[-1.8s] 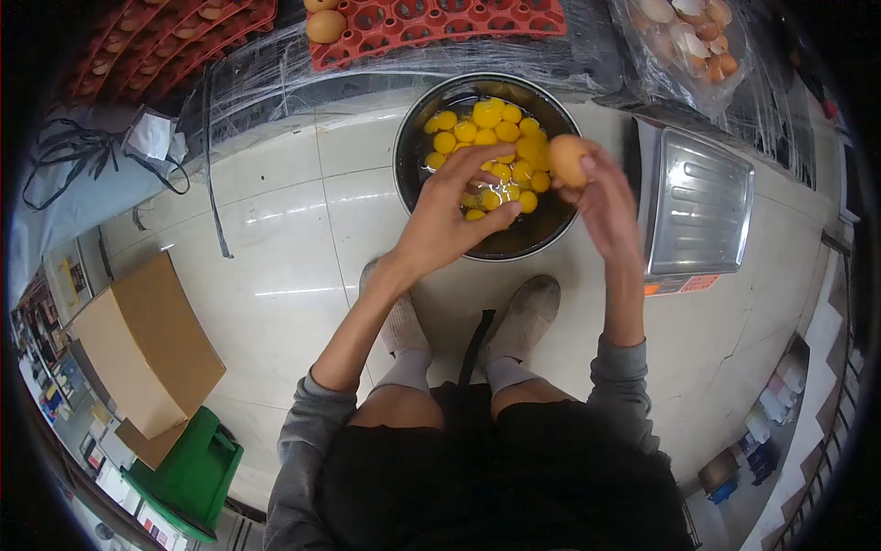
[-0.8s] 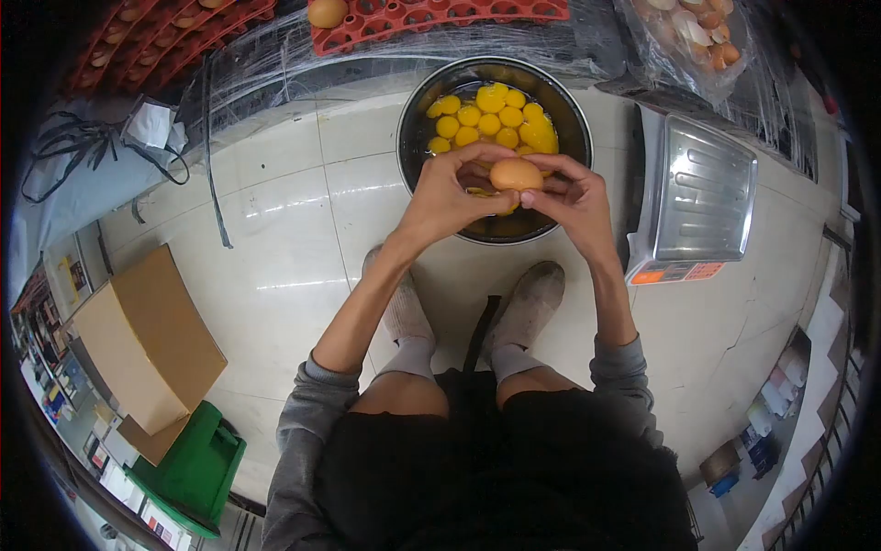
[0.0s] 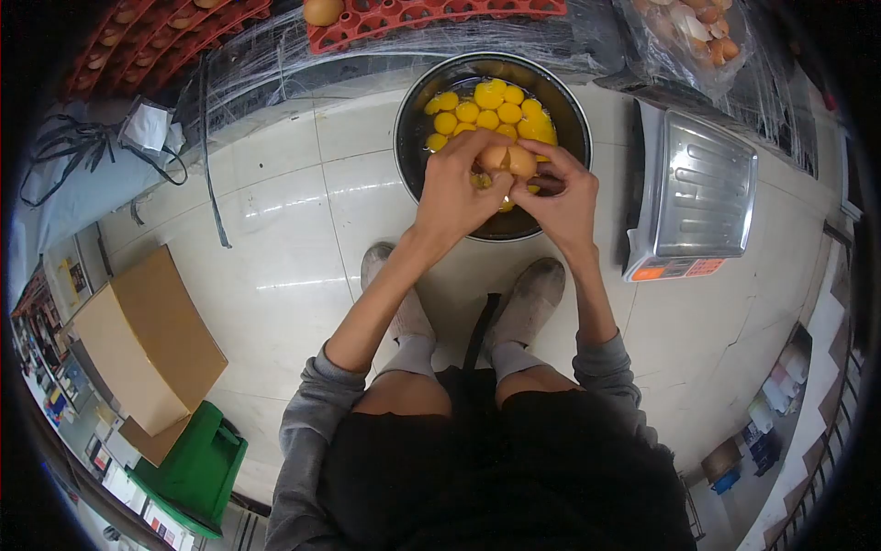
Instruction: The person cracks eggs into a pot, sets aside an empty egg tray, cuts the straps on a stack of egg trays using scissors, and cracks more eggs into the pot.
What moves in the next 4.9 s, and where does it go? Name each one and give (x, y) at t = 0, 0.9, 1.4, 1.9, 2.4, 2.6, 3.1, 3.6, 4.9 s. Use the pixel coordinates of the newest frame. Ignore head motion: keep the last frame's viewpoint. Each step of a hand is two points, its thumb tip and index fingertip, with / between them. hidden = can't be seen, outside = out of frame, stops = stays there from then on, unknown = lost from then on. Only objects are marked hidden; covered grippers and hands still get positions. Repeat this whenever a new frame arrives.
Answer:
brown egg: (507, 161) (541, 145) (768, 68) hidden hidden hidden hidden hidden hidden
brown egg: hidden hidden outside outside outside outside (603, 128) (595, 121) (520, 162)
left hand: (503, 171)/(501, 143) (537, 170)/(532, 130) (475, 152)/(469, 113) (433, 176)/(428, 142) (459, 192)/(458, 160) (477, 201)/(478, 169) (491, 203)/(491, 173) (461, 189)/(459, 159) (519, 186)/(522, 141)
right hand: (515, 182)/(522, 144) (561, 167)/(540, 131) (768, 72)/(762, 63) outside outside outside (596, 133)/(611, 107) (591, 129)/(601, 109) (522, 182)/(528, 145)

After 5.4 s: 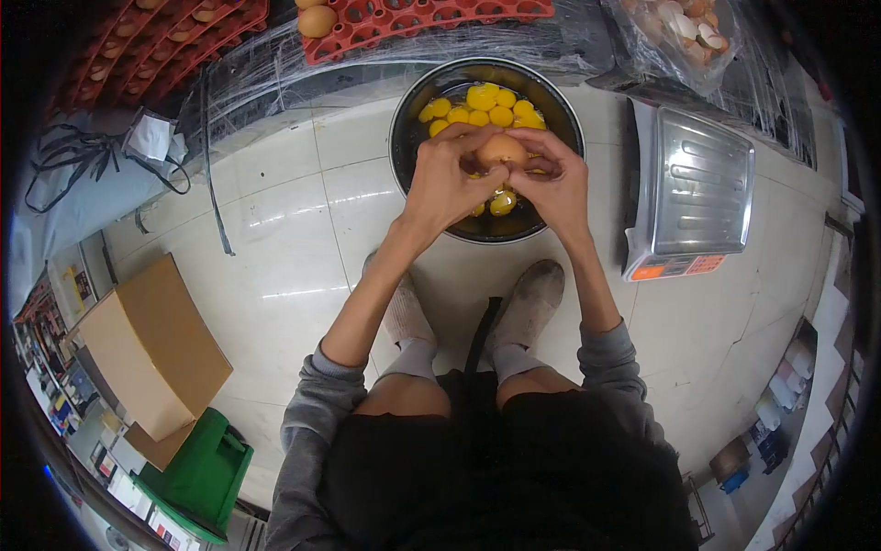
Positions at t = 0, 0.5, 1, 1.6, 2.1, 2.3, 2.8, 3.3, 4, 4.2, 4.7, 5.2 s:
brown egg: (502, 153) (494, 145) (493, 135) (504, 114) (549, 113) (673, 52) hidden hidden hidden hidden hidden hidden
brown egg: hidden hidden hidden hidden outside outside outside outside (594, 120) (589, 117) (595, 120) (517, 175)
left hand: (497, 166)/(497, 129) (488, 155)/(489, 124) (476, 144)/(478, 116) (470, 126)/(466, 93) (548, 150)/(532, 89) (520, 140)/(505, 82) (433, 166)/(421, 128) (407, 176)/(396, 142) (454, 186)/(449, 152) unknown
right hand: (507, 169)/(511, 133) (498, 161)/(504, 127) (512, 155)/(508, 120) (546, 146)/(541, 109) (575, 135)/(548, 104) (693, 77)/(661, 44) outside outside (590, 125)/(610, 102) (584, 128)/(596, 98) (588, 127)/(601, 100) (534, 168)/(527, 155)

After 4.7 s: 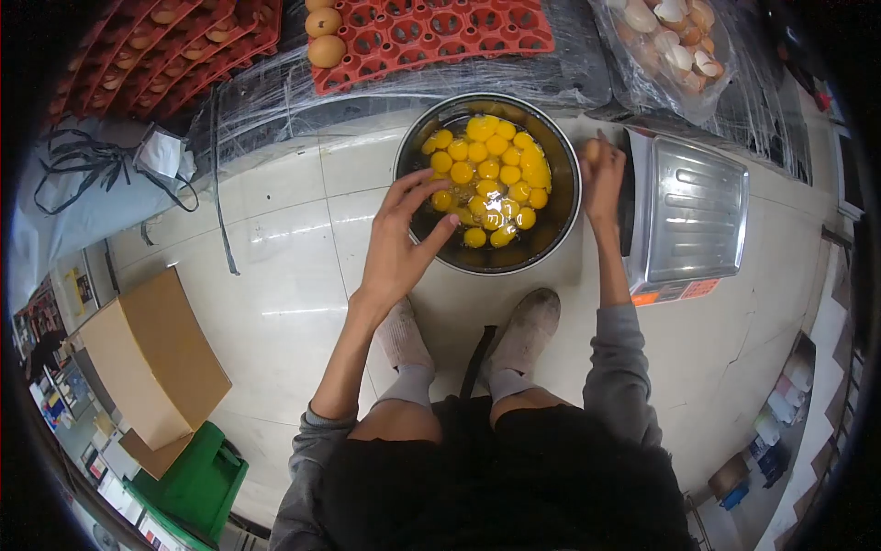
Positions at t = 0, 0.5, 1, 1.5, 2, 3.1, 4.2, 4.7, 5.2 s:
brown egg: (592, 152) (514, 212) (504, 210) (502, 207) (501, 202) (492, 193) (492, 187) (495, 178) (608, 128)
left hand: (449, 219)/(445, 185) (504, 233)/(515, 186) (500, 233)/(503, 193) (505, 221)/(499, 194) (505, 218)/(505, 188) (490, 208)/(493, 176) (479, 204)/(488, 171) (491, 191)/(499, 148) (540, 182)/(534, 108)
right hand: (585, 159)/(598, 132) (530, 205)/(525, 192) (513, 227)/(514, 192) (508, 222)/(513, 187) (510, 215)/(512, 186) (497, 208)/(503, 178) (510, 201)/(502, 169) (506, 193)/(507, 160) (628, 151)/(612, 116)

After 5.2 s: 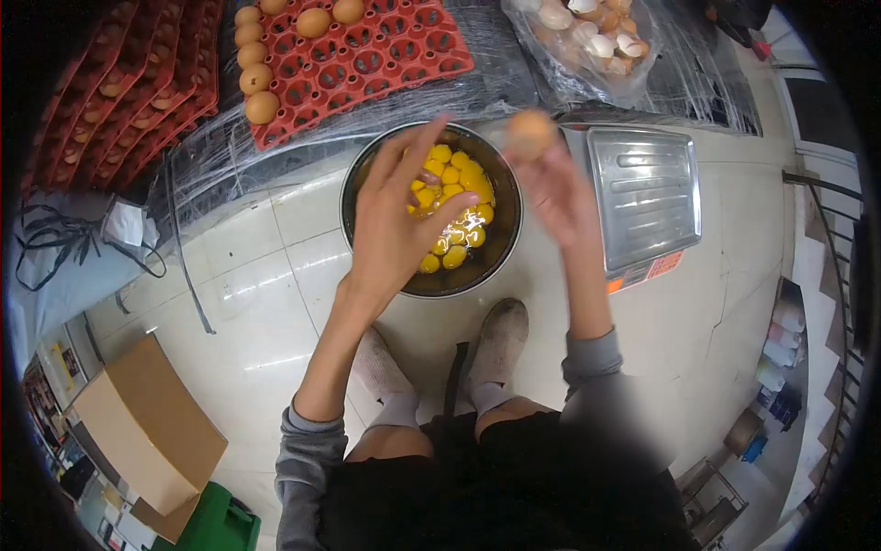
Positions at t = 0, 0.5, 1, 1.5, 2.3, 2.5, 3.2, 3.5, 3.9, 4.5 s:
brown egg: (531, 134) (622, 28) hidden hidden hidden hidden hidden hidden hidden hidden
brown egg: (312, 22) (312, 22) (344, 19) (549, 110) (525, 158) (532, 159) (447, 234) (446, 236) (448, 232) (446, 223)
left hand: (467, 201)/(450, 133) (366, 245)/(360, 225) (337, 270)/(329, 252) (370, 263)/(366, 244) (365, 255)/(357, 236) (411, 248)/(402, 215) (441, 257)/(441, 216) (439, 257)/(440, 223) (443, 249)/(440, 220) (443, 237)/(440, 208)
right hand: (553, 152)/(533, 121) (594, 13)/(619, 9) (341, 22)/outside (536, 110)/(569, 97) (522, 168)/(532, 138) (535, 161)/(539, 148) (456, 252)/(454, 214) (453, 254)/(451, 219) (453, 250)/(453, 218) (448, 237)/(451, 208)

